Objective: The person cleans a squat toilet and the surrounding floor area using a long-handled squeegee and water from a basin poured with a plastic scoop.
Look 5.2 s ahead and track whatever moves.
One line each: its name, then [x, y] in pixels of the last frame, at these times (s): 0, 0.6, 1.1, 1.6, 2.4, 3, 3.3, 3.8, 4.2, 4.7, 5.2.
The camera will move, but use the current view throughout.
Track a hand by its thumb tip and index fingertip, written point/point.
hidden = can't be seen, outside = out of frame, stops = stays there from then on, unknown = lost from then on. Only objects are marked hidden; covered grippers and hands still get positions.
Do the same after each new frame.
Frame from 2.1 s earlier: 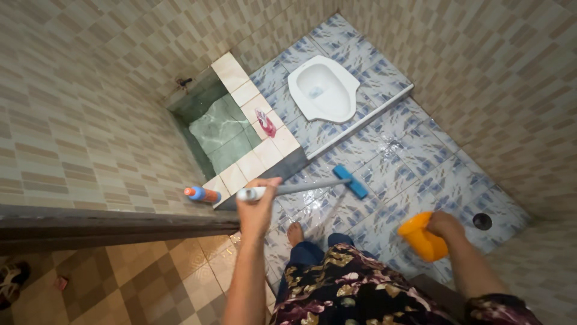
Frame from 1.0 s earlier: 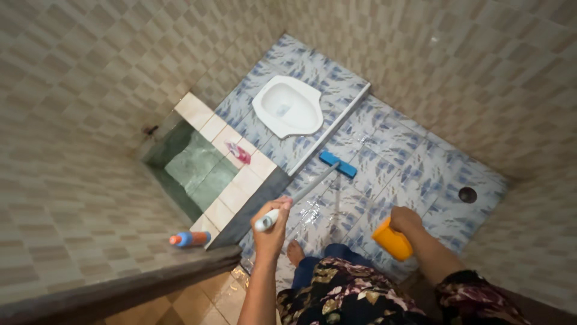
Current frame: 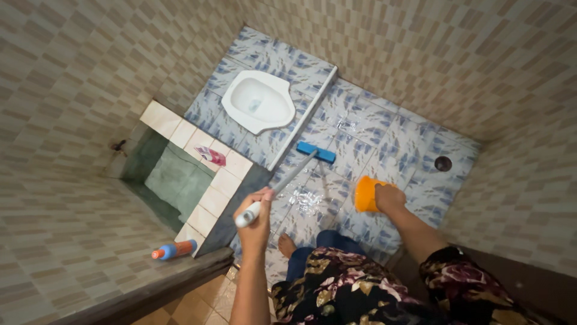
long-handled blue squeegee: [292, 175] [226, 211] [197, 194] [171, 184] [186, 194] [209, 201] [222, 209] [248, 173] [254, 172] [290, 163] [320, 150]
orange plastic scoop: [370, 195] [272, 156] [197, 155] [193, 141] [209, 166] [193, 176] [237, 157] [311, 135] [350, 133] [357, 175] [373, 159]
left hand: [269, 194]/[270, 198] [188, 230]/[191, 235] [170, 212]/[170, 219] [146, 193]/[149, 199] [166, 218]/[165, 224] [187, 226]/[185, 230] [201, 228]/[199, 230] [237, 173]/[235, 172] [246, 160]/[242, 160] [295, 143]/[293, 137] [311, 147]/[310, 143]
right hand: [380, 195]/[379, 191] [297, 161]/[289, 152] [217, 155]/[212, 156] [203, 153]/[203, 151] [213, 169]/[217, 164] [218, 170]/[219, 169] [264, 159]/[262, 152] [318, 136]/[326, 135] [364, 154]/[364, 152] [363, 178]/[371, 187] [381, 184]/[382, 176]

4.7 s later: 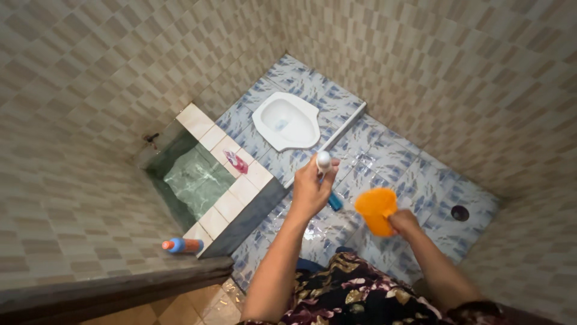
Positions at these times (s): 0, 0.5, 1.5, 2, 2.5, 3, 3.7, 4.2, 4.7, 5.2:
long-handled blue squeegee: [328, 183] [355, 177] [348, 163] [339, 211] [301, 259] [258, 293] [271, 290] [282, 272] [317, 225] [321, 165]
orange plastic scoop: [378, 210] [395, 198] [359, 240] [342, 280] [341, 319] outside outside outside [370, 275] [344, 256]
left hand: [335, 167]/[334, 162] [348, 172]/[347, 169] [340, 164]/[342, 161] [330, 207]/[333, 203] [290, 251]/[292, 249] [251, 289]/[252, 286] [255, 313]/[256, 304] [252, 305]/[254, 298] [286, 254]/[290, 252] [294, 192]/[293, 189]
right hand: [384, 214]/[390, 224] [401, 223]/[402, 215] [342, 254]/[353, 255] [336, 283]/[331, 291] outside/[329, 324] outside outside [301, 324]/outside [348, 286]/[363, 290] [336, 259]/[337, 260]

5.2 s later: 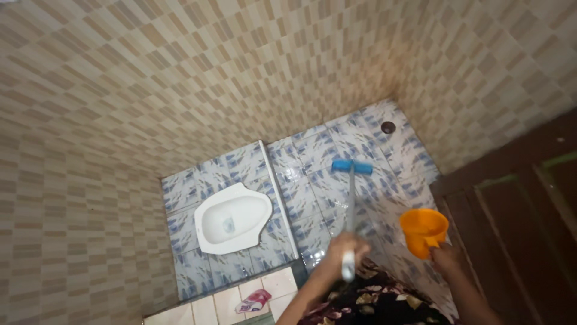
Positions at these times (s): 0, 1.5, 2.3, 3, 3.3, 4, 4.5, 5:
long-handled blue squeegee: [351, 209] [362, 157] [357, 128] [339, 157] [350, 162] [350, 133] [377, 125] [383, 127]
orange plastic scoop: [424, 232] [408, 137] [409, 139] [401, 145] [401, 148] [410, 144] [419, 139] [424, 143]
left hand: [367, 250]/[364, 249] [383, 183]/[378, 189] [385, 140]/[381, 144] [360, 172]/[359, 177] [372, 182]/[372, 188] [381, 143]/[374, 148] [409, 143]/[399, 153] [411, 144]/[404, 154]
right hand: [425, 240]/[424, 240] [423, 150]/[418, 149] [425, 151]/[421, 148] [423, 151]/[420, 149] [422, 152]/[417, 152] [428, 151]/[424, 150] [435, 147]/[431, 145] [440, 150]/[438, 150]

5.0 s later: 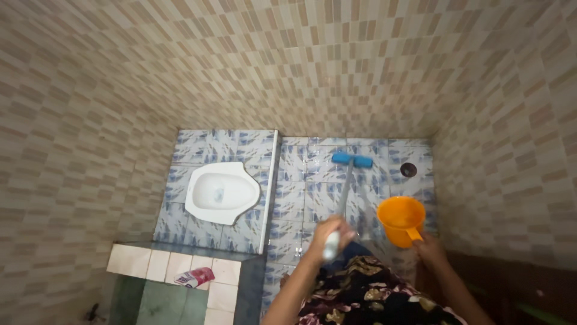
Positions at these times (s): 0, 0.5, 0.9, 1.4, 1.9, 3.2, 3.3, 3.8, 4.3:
long-handled blue squeegee: [343, 199] [350, 209] [357, 220] [366, 211] [380, 181] [343, 209] [331, 227] [314, 232] [289, 262]
orange plastic scoop: [401, 220] [402, 217] [405, 220] [406, 223] [408, 225] [399, 227] [400, 223] [383, 215] [338, 192]
left hand: [358, 231]/[349, 235] [368, 251]/[359, 254] [383, 267]/[371, 266] [388, 262]/[381, 257] [392, 221]/[386, 217] [362, 251]/[353, 253] [351, 270]/[340, 274] [339, 270]/[332, 271] [322, 279]/[316, 286]
right hand: [411, 236]/[411, 234] [412, 236]/[412, 231] [416, 238]/[414, 234] [416, 240]/[414, 239] [418, 241]/[417, 233] [413, 244]/[411, 241] [414, 241]/[412, 236] [397, 231]/[397, 223] [348, 209]/[347, 204]

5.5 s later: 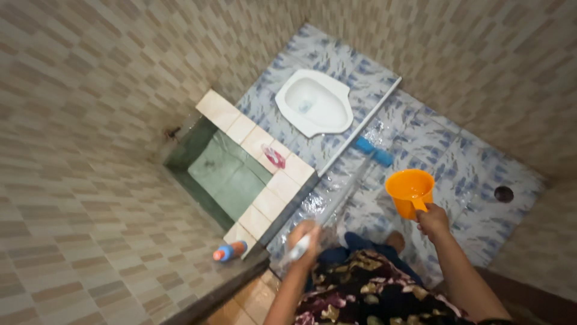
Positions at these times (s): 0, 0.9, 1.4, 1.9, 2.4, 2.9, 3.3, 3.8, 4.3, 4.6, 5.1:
long-handled blue squeegee: [343, 194] [418, 137] [429, 115] [438, 107] [424, 121] [424, 119] [436, 114] [426, 121] [411, 131] [393, 145] [380, 142]
orange plastic scoop: [410, 192] [447, 156] [456, 153] [458, 153] [460, 152] [455, 151] [455, 150] [469, 124] [483, 72] [499, 136] [475, 137]
left hand: [316, 228]/[314, 231] [404, 172]/[402, 173] [416, 146]/[410, 151] [427, 137]/[420, 144] [405, 142]/[402, 150] [414, 140]/[406, 148] [426, 144]/[415, 152] [418, 154]/[409, 163] [401, 156]/[394, 162] [375, 169]/[372, 178] [352, 160]/[350, 170]
right hand: [417, 211]/[419, 203] [457, 172]/[458, 167] [466, 170]/[468, 162] [471, 171]/[471, 164] [472, 167]/[474, 160] [469, 165]/[467, 160] [470, 165]/[468, 157] [469, 146]/[470, 140] [478, 106]/[479, 101] [496, 156]/[497, 154] [484, 158]/[481, 147]

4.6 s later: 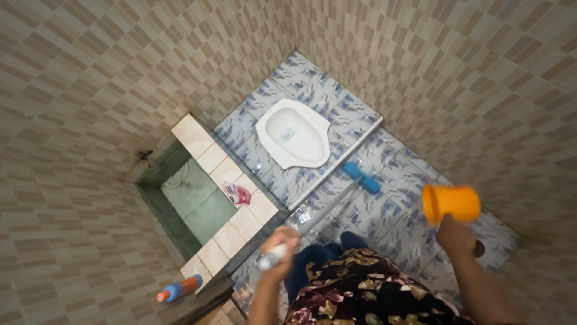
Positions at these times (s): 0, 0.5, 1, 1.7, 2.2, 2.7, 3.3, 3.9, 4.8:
long-handled blue squeegee: [323, 212] [313, 205] [342, 200] [336, 211] [362, 189] [365, 197] [371, 216] [356, 285] [431, 297]
orange plastic scoop: [450, 204] [427, 201] [417, 203] [408, 205] [409, 213] [407, 232] [391, 265] [404, 302] [477, 314]
left hand: [298, 236]/[296, 244] [279, 220]/[278, 230] [316, 228]/[315, 228] [323, 235]/[317, 240] [342, 212]/[336, 215] [340, 226]/[339, 227] [354, 250]/[351, 239] outside/[325, 324] outside/[387, 324]
right hand: [444, 225]/[446, 222] [431, 225]/[432, 212] [422, 225]/[423, 212] [413, 234]/[418, 216] [415, 242]/[419, 225] [410, 260]/[418, 242] [386, 298]/[395, 281] outside/[403, 320] outside

